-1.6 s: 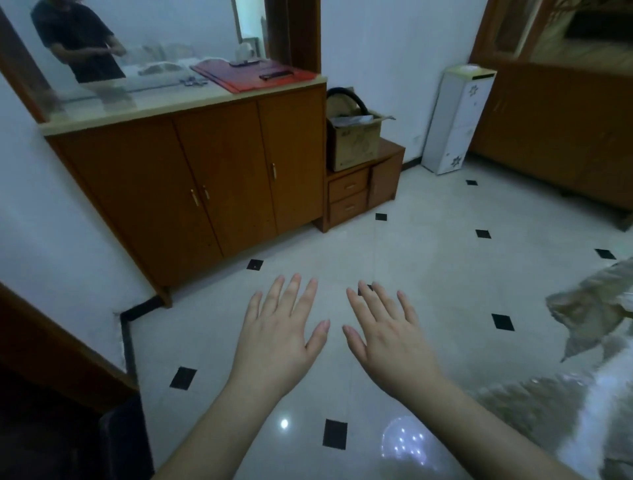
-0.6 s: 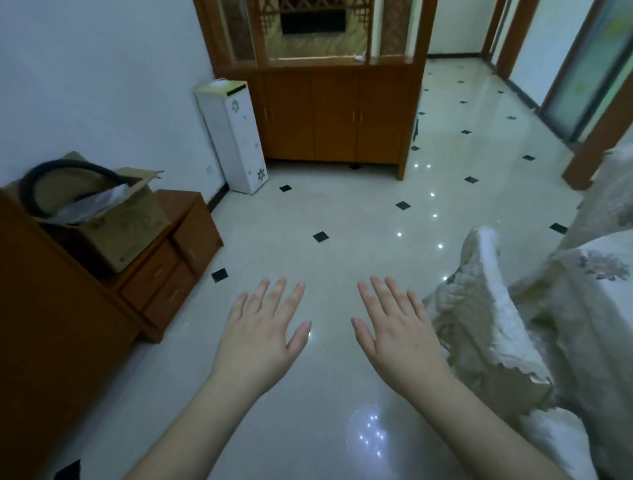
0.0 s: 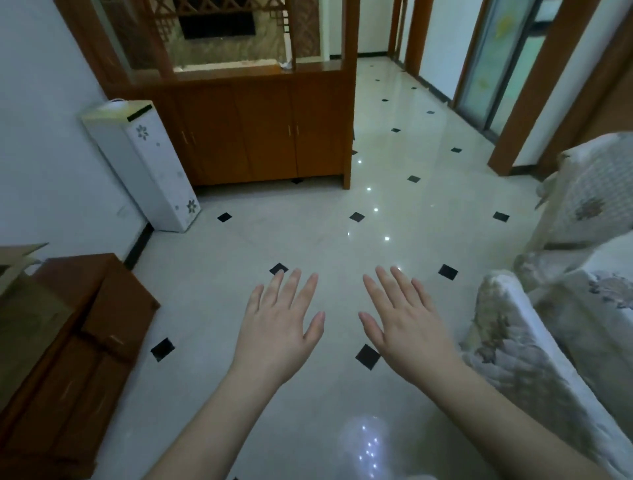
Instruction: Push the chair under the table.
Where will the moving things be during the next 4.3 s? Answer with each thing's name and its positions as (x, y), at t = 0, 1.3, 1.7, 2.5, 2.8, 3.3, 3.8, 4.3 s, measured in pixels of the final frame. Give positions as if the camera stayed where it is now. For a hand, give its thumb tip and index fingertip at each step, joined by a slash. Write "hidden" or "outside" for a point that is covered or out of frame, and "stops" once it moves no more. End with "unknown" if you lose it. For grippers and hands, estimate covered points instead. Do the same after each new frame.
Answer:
left hand: (319, 314)/(308, 281) (394, 128)/(394, 113) (432, 112)/(437, 102) (506, 82)/(513, 75) (524, 71)/(532, 65) (588, 73)/(601, 64) outside outside
right hand: (364, 312)/(371, 282) (407, 133)/(415, 132) (444, 114)/(455, 115) (517, 89)/(528, 91) (531, 73)/(544, 74) (595, 75)/(612, 73) outside outside

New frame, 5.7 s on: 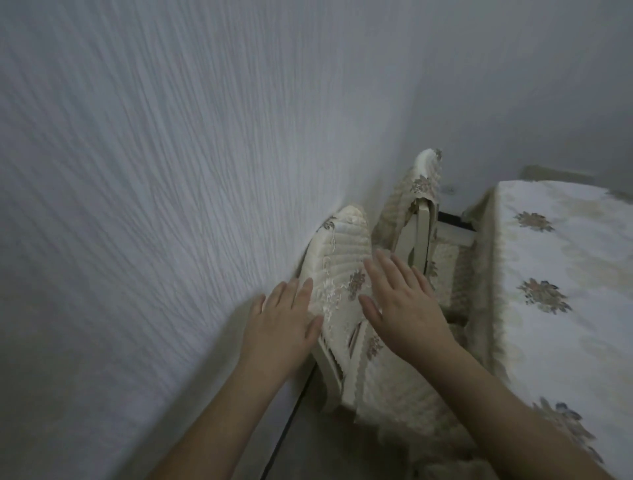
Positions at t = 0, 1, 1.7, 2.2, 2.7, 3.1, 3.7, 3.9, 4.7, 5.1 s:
dining chair with quilted cream cover: (341, 292) (336, 290) (351, 297) (380, 302) (385, 300) (386, 302) (391, 303) (392, 300) (399, 286) (400, 287)
left hand: (321, 314)/(307, 280) (323, 290)/(301, 270) (344, 303)/(323, 293) (383, 304)/(362, 286) (391, 298)/(370, 279) (399, 306)/(376, 284) (399, 306)/(376, 287) (401, 306)/(377, 286) (395, 250)/(382, 253) (407, 256)/(393, 254)
right hand: (363, 292)/(369, 258) (336, 240)/(328, 218) (354, 247)/(344, 230) (390, 245)/(383, 231) (401, 243)/(392, 229) (404, 246)/(393, 232) (404, 242)/(395, 228) (407, 242)/(397, 228) (406, 274)/(409, 269) (375, 299)/(403, 285)

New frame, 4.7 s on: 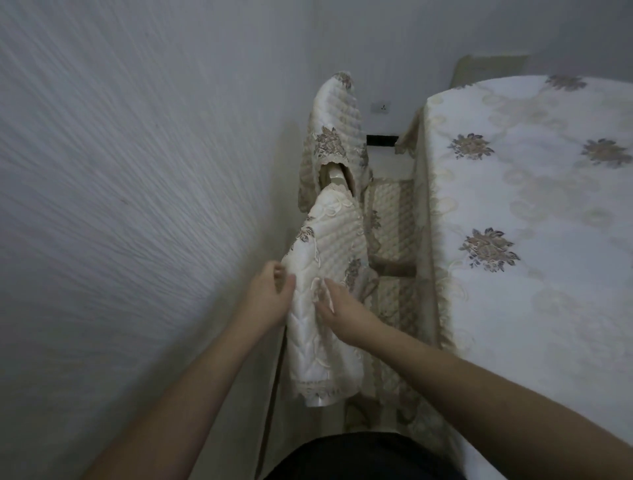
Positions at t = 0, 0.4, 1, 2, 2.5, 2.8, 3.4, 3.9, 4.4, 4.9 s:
left hand: (294, 274)/(283, 274) (318, 267)/(304, 260) (315, 265)/(303, 257) (349, 316)/(349, 282) outside outside unknown
right hand: (317, 301)/(324, 283) (281, 355)/(319, 312) (289, 351)/(323, 313) (404, 412)/(434, 378) outside outside unknown

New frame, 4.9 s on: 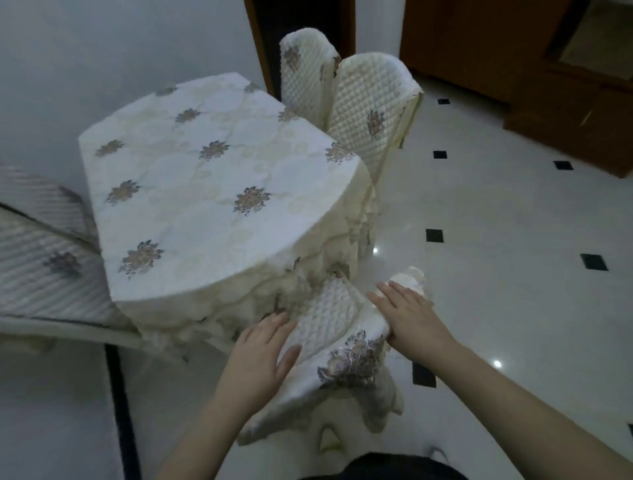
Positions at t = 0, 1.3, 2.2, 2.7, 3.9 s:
dining chair with quilted cream cover: (336, 361) (334, 352) (332, 345) (331, 346) (343, 356)
left hand: (298, 344)/(295, 325) (299, 399)/(288, 380) (294, 385)/(286, 367) (291, 388)/(285, 369) (335, 433)/(301, 390)
right hand: (382, 325)/(368, 286) (411, 302)/(390, 292) (395, 304)/(385, 292) (393, 305)/(383, 290) (410, 377)/(386, 325)

